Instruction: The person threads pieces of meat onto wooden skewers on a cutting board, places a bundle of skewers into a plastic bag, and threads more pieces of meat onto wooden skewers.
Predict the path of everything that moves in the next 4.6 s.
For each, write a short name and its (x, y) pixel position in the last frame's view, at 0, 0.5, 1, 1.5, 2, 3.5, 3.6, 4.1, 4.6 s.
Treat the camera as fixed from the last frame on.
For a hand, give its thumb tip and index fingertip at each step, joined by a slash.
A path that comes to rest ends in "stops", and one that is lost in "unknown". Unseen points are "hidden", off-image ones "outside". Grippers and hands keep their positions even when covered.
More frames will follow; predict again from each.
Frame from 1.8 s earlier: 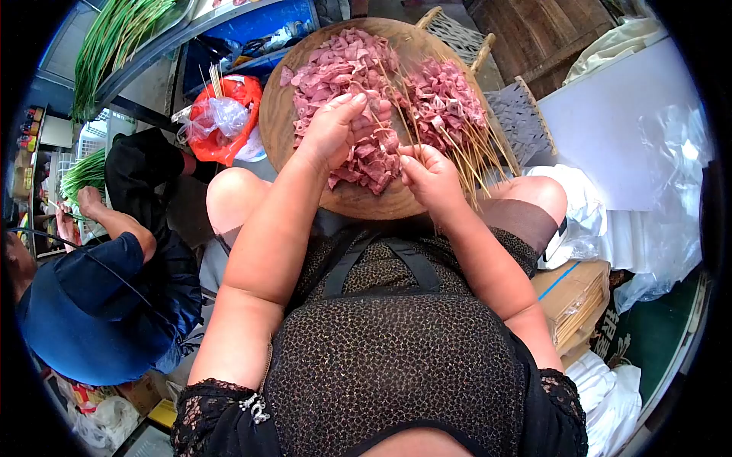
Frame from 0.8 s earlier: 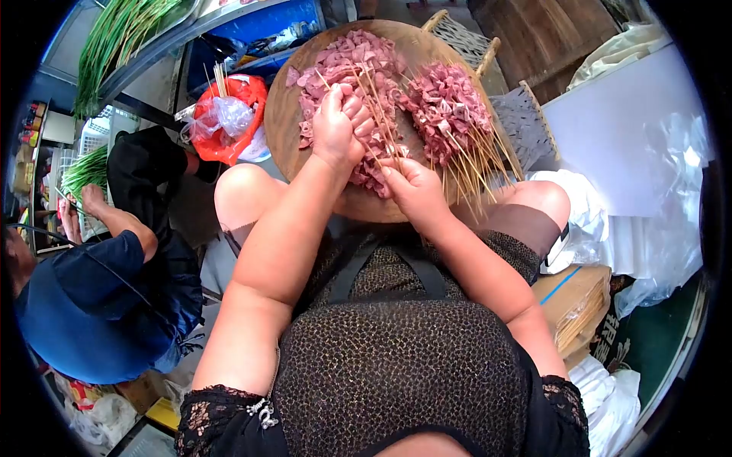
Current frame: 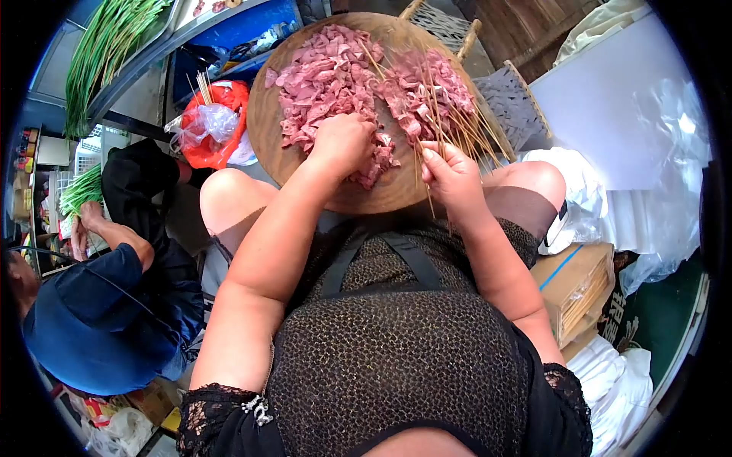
wooden skewer: (396, 101) (378, 117) (366, 132) (364, 131) (367, 128) (385, 118) (385, 117) (380, 120) (367, 131)
wooden skewer: (433, 117) (419, 129) (405, 135) (403, 134) (399, 129) (424, 131) (424, 130) (420, 130) (409, 137)
wooden skewer: (439, 114) (425, 128) (410, 133) (408, 131) (403, 127) (430, 130) (430, 129) (426, 129) (414, 136)
left hand: (368, 143)/(367, 134) (322, 81)/(328, 80) (314, 83)/(324, 74) (317, 84)/(318, 73) (332, 83)/(326, 70) (324, 84)/(320, 70) (336, 105)/(331, 75) (320, 81)/(326, 74) (315, 77)/(323, 74)
right hand: (427, 152)/(419, 148) (418, 165)/(409, 163) (412, 176)/(406, 174) (414, 176)/(407, 171) (405, 171)/(399, 167) (425, 169)/(416, 166) (424, 169)/(417, 167) (422, 172)/(414, 168) (415, 180)/(408, 177)

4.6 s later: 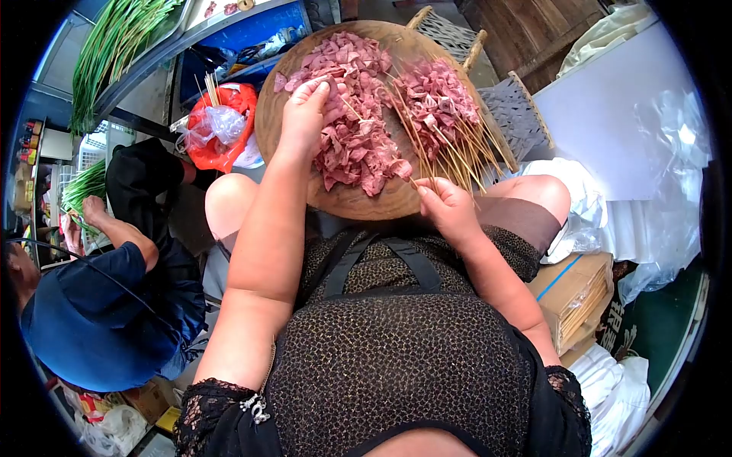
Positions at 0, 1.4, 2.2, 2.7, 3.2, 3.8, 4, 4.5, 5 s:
wooden skewer: (375, 139) (379, 138) (382, 140) (381, 139) (379, 135) (383, 120) (401, 124) (405, 120) (394, 124)
wooden skewer: (416, 146) (423, 146) (422, 145) (419, 144) (413, 138) (423, 134) (435, 136) (438, 133) (433, 137)
wooden skewer: (421, 145) (427, 144) (427, 143) (423, 143) (419, 137) (429, 133) (442, 135) (445, 132) (439, 136)
left hand: (326, 84)/(334, 81) (333, 87)/(333, 75) (347, 92)/(351, 85) (345, 91)/(354, 88) (356, 95)/(365, 94) (338, 88)/(348, 82) (348, 115)/(344, 114) (357, 127)/(350, 123) (346, 105)/(350, 103)
right hand: (421, 189)/(414, 186) (427, 189)/(420, 187) (426, 187)/(420, 182) (424, 187)/(418, 183) (416, 179)/(409, 175) (420, 170)/(412, 168) (432, 171)/(423, 169) (435, 170)/(426, 166) (430, 175)/(421, 172)

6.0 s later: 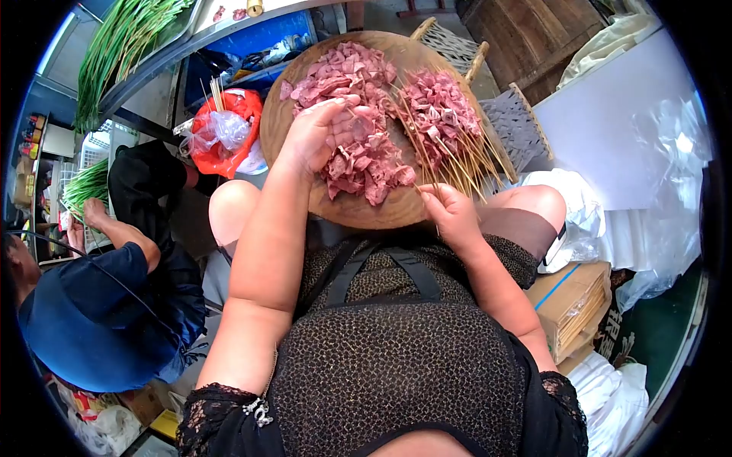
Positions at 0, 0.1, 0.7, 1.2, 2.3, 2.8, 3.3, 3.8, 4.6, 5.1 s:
wooden skewer: (381, 149) (381, 149) (383, 139) (401, 112) (420, 122) hidden hidden hidden hidden hidden
wooden skewer: (420, 151) (420, 151) (414, 141) hidden (438, 141) (370, 147) (371, 146) (381, 144) (378, 141) (391, 129)
wooden skewer: (424, 150) (425, 150) (418, 140) hidden hidden (387, 140) (398, 142) (406, 140) (401, 131) (421, 129)
left hand: (340, 101)/(358, 98) (342, 103)/(360, 100) (347, 99)/(364, 94) (350, 98)/(365, 93) (342, 107)/(347, 105) (316, 97)/(332, 94) (330, 102)/(331, 93) (351, 110)/(353, 100) (357, 109)/(369, 108) (361, 166)/(357, 162)
right hand: (424, 196)/(418, 192) (424, 195)/(418, 190) (415, 184)/(407, 183) (438, 165)/(430, 156) (445, 174)/(442, 168) (405, 187)/(402, 183) (406, 187)/(403, 182) (417, 182)/(414, 177) (409, 176)/(404, 171) (415, 165)/(412, 157)

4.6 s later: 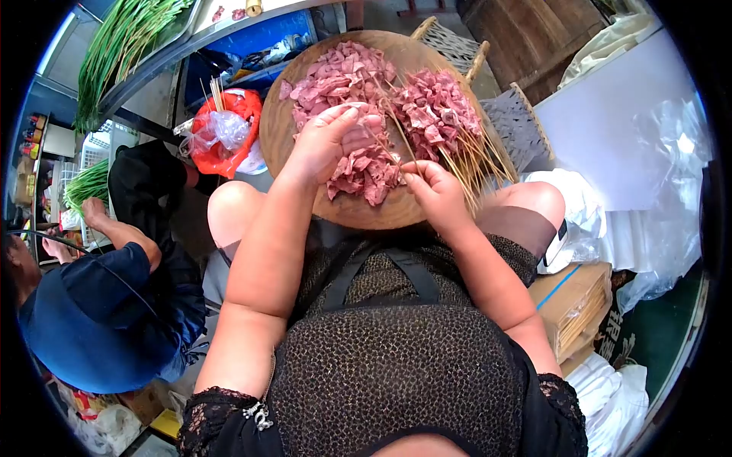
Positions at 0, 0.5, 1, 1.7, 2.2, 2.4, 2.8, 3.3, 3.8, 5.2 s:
wooden skewer: (377, 142) (390, 129) (373, 144) (375, 145) (381, 136) (380, 130) (378, 128) (358, 141) (405, 129) (382, 154)
wooden skewer: (400, 131) (420, 129) (406, 138) (407, 140) (409, 134) (412, 130) (409, 128) (378, 134) (434, 141) (418, 158)
left hand: (355, 109)/(368, 108) (360, 166)/(357, 162) (335, 108)/(344, 98) (337, 106)/(347, 104) (352, 106)/(363, 103) (369, 120)/(381, 121) (369, 120)/(380, 120) (340, 104)/(350, 103) (372, 194)/(385, 188) (332, 105)/(345, 101)
right hand: (408, 177)/(404, 171) (414, 165)/(411, 158) (411, 188)/(406, 182) (410, 188)/(406, 183) (411, 181)/(407, 177) (410, 172)/(407, 168) (406, 167)/(402, 162) (392, 184)/(384, 177) (431, 174)/(423, 167) (424, 205)/(418, 198)

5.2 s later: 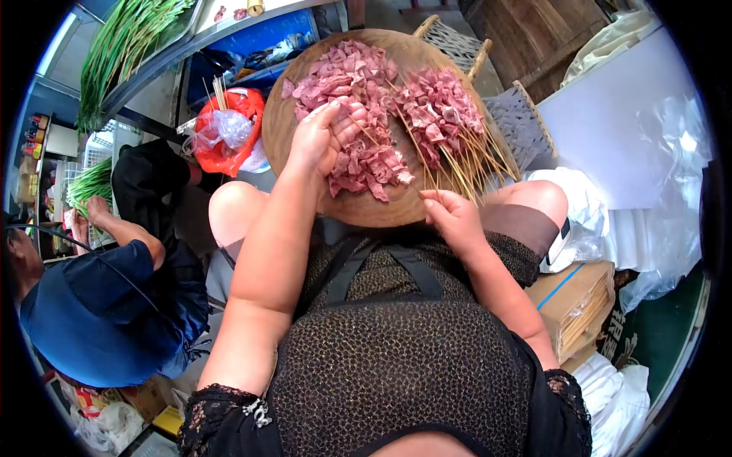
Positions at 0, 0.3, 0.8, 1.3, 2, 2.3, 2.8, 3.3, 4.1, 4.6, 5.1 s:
wooden skewer: (383, 152) (385, 151) (391, 150) (406, 136) (380, 155) (382, 154) (386, 154) (385, 154) (388, 155) (383, 158) (385, 146)
wooden skewer: (420, 155) (422, 154) (422, 151) (441, 150) (418, 156) (419, 155) (425, 155) (424, 155) (426, 157) (422, 160) (422, 146)
left hand: (333, 104)/(346, 99) (337, 105)/(349, 101) (381, 130)/(389, 130) (367, 168)/(371, 164) (332, 100)/(344, 97) (330, 98)/(346, 98) (338, 100)/(352, 102) (348, 105)/(358, 106) (348, 103)/(360, 111) (349, 104)/(363, 112) (353, 103)/(374, 105)
right hand: (426, 202)/(420, 196) (429, 201)/(424, 193) (426, 195)/(419, 186) (437, 190)/(429, 183) (422, 204)/(416, 198) (423, 203)/(417, 198) (428, 203)/(422, 195) (428, 204)/(420, 198) (428, 206)/(423, 198) (425, 208)/(416, 201) (420, 193)/(411, 186)

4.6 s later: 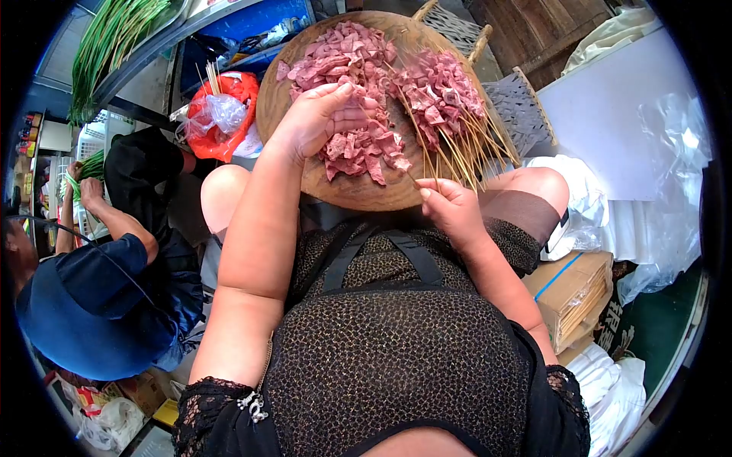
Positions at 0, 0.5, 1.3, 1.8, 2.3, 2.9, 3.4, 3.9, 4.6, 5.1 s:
wooden skewer: (382, 139) (384, 127) (441, 53) (450, 99) hidden hidden hidden hidden hidden hidden
wooden skewer: (422, 142) (423, 127) (472, 65) (481, 105) (373, 127) (374, 130) (374, 131) (383, 132) (383, 133) (381, 127)
left hand: (347, 83)/(361, 92) (352, 82)/(373, 84) (308, 60)/(315, 51) (351, 104)/(353, 102) (330, 82)/(340, 77) (327, 82)/(338, 78) (326, 84)/(337, 82) (345, 93)/(346, 81) (347, 94)/(356, 88) (341, 84)/(358, 81)
right hand: (425, 191)/(416, 184) (420, 176)/(411, 169) (481, 120)/(474, 100) (482, 139)/(484, 125) (412, 173)/(404, 161) (415, 174)/(406, 157) (421, 178)/(413, 160) (424, 175)/(415, 159) (422, 176)/(414, 160) (415, 172)/(407, 156)

